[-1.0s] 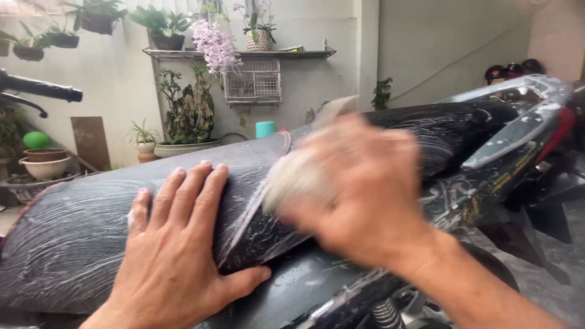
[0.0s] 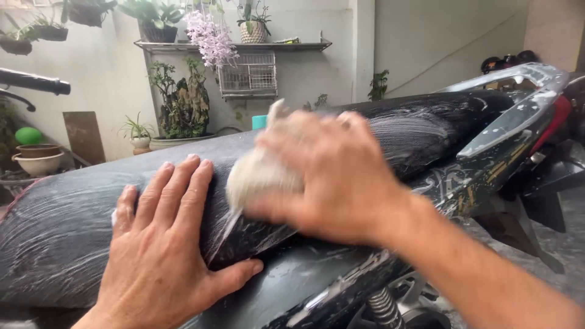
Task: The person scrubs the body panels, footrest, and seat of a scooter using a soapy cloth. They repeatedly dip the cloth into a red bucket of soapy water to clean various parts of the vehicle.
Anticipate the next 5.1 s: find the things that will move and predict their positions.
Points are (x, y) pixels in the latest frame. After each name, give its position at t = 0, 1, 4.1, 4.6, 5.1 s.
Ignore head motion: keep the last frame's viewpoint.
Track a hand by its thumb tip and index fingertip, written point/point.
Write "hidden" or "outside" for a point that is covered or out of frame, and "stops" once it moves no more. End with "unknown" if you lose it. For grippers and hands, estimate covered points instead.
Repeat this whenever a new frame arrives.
soapy beige cloth: (267, 164) (302, 153) outside outside (172, 181)
left hand: (258, 269)/(205, 165) (243, 279)/(193, 183) outside outside/(48, 318) (203, 201)/(178, 163)
right hand: (252, 198)/(269, 135) (279, 192)/(303, 125) unknown

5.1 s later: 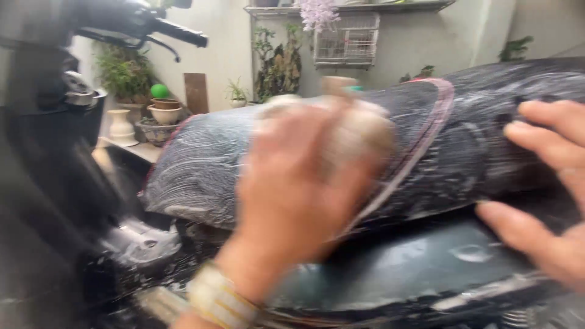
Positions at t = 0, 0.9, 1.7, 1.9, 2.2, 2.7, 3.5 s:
soapy beige cloth: (338, 128) outside (581, 131) outside outside outside outside
left hand: (374, 154)/(343, 110) (486, 199)/(464, 68) (441, 209)/(424, 91) (444, 208)/(425, 92) (440, 209)/(422, 90) (440, 210)/(426, 93) (452, 208)/(433, 92)

